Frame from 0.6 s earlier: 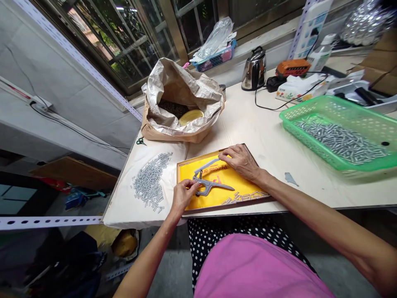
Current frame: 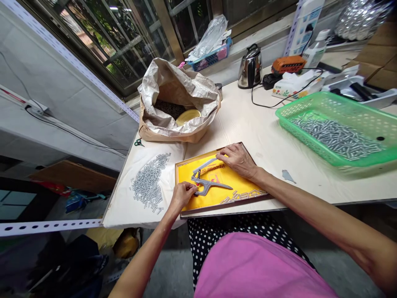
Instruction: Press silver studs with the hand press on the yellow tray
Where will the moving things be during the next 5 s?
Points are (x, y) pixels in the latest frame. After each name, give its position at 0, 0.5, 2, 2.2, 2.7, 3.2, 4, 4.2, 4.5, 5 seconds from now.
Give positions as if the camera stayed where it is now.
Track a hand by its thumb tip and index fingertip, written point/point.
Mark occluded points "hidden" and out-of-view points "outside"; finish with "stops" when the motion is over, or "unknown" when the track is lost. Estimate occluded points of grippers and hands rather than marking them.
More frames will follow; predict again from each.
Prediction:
left hand: (196, 188)/(196, 192) (202, 194)/(197, 198) (217, 180)/(214, 179) (218, 184)/(218, 180) (192, 182)/(194, 182) (157, 181)/(159, 183) (164, 180)/(166, 181) (188, 187)/(188, 188) (196, 191)/(194, 196) (201, 193)/(195, 197)
right hand: (222, 158)/(218, 158) (222, 193)/(217, 167) (218, 180)/(220, 177) (219, 178)/(217, 169) (223, 163)/(223, 165) (221, 163)/(221, 165) (221, 163)/(221, 164) (221, 162)/(221, 164) (220, 163)/(220, 165) (218, 178)/(217, 163)

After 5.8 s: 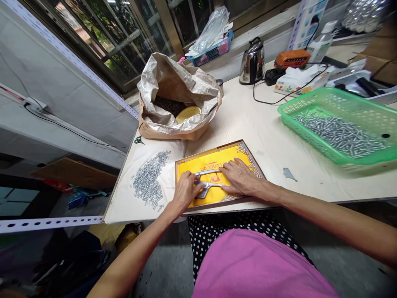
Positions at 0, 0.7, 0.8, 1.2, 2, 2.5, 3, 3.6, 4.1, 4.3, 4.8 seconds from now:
silver hand press pliers: (208, 183) (215, 175) (206, 171) (203, 178) (206, 183) (212, 177) (211, 167) (213, 167) (209, 174) stops
left hand: (204, 184)/(201, 181) (223, 180)/(219, 179) (223, 183)/(221, 180) (223, 192)/(223, 191) (161, 168)/(161, 170) (160, 168)/(161, 170) (161, 167)/(162, 168) (185, 175)/(184, 177) (204, 184)/(202, 186) (205, 184)/(203, 186) (205, 185)/(203, 190)
right hand: (222, 187)/(222, 173) (221, 181)/(223, 174) (223, 181)/(222, 169) (223, 162)/(224, 163) (223, 162)/(223, 164) (221, 167)/(224, 166) (222, 170)/(223, 174) (222, 169)/(224, 173) (220, 177)/(220, 179) stops

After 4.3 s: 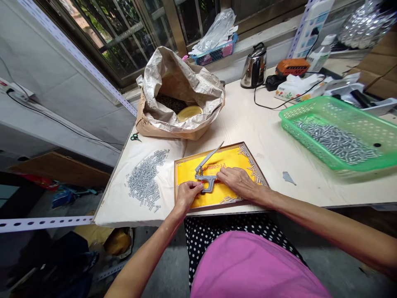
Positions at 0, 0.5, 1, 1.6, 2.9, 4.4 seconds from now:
silver hand press pliers: (209, 175) (209, 176) (209, 177) (210, 179) (218, 174) (204, 183)
left hand: (205, 185)/(203, 187) (205, 186)/(202, 191) (210, 190)/(200, 193) (213, 191)/(201, 195) (218, 179)/(216, 176) (153, 187)/(156, 189)
right hand: (220, 177)/(220, 180) (219, 178)/(220, 181) (219, 178)/(220, 180) (222, 183)/(211, 160) (222, 179)/(222, 171) (224, 165)/(223, 167)

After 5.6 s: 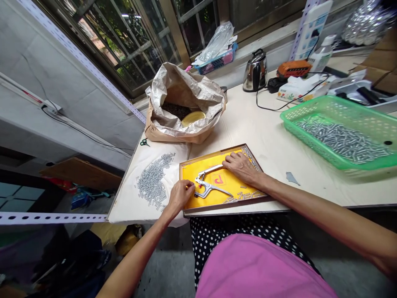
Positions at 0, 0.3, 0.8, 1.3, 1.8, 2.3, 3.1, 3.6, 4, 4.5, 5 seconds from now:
left hand: (193, 187)/(195, 188) (197, 188)/(196, 193) (202, 191)/(197, 194) (205, 194)/(198, 195) (202, 192)/(197, 195) (214, 184)/(214, 175) (224, 191)/(222, 194) (159, 184)/(158, 187) (158, 189)/(159, 190) (170, 185)/(171, 183) (198, 189)/(198, 190)
right hand: (226, 164)/(226, 165) (225, 163)/(225, 164) (227, 165)/(225, 167) (221, 199)/(217, 169) (220, 190)/(214, 172) (219, 183)/(217, 175) (222, 164)/(223, 166) stops

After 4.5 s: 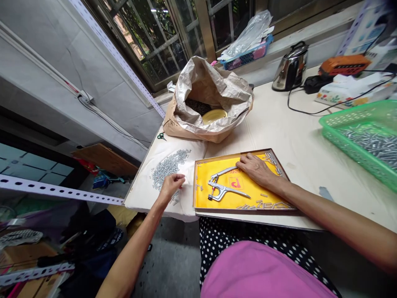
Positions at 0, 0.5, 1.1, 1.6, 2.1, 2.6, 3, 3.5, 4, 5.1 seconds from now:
silver hand press pliers: (222, 185) (223, 186) (224, 184) (224, 185) (224, 188) (225, 189) (226, 188) (235, 182) (239, 180) (235, 175)
left hand: (185, 180)/(185, 179) (212, 189)/(213, 190) (213, 186)/(211, 189) (215, 188)/(212, 192) (213, 194)/(212, 198) (215, 194)/(211, 198) (211, 193)/(208, 201) (236, 193)/(237, 174) (242, 185)/(237, 180) (213, 181)/(214, 182)
right hand: (241, 167)/(241, 169) (240, 167)/(239, 168) (242, 164)/(241, 165) (243, 163)/(241, 165) (241, 198)/(236, 167) (243, 197)/(240, 171) (244, 193)/(240, 171) (244, 189)/(239, 173) (245, 182)/(245, 177) (253, 175)/(249, 177)

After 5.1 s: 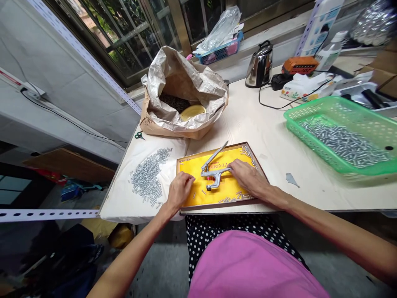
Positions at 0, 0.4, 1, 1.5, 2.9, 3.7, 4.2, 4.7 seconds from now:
silver hand press pliers: (215, 171) (216, 169) (215, 178) (213, 178) (213, 177) (214, 177) stops
left hand: (194, 179)/(195, 181) (175, 182)/(177, 183) (156, 181)/(157, 184) (166, 178)/(165, 180) (192, 188)/(194, 192) (210, 187)/(205, 191) (214, 190)/(207, 193) (216, 194)/(207, 197)
right hand: (231, 169)/(228, 171) (233, 169)/(231, 170) (228, 177)/(229, 179) (215, 178)/(212, 172) (220, 175)/(219, 175) (226, 179)/(223, 183) (225, 180)/(223, 182) (225, 187)/(219, 173)

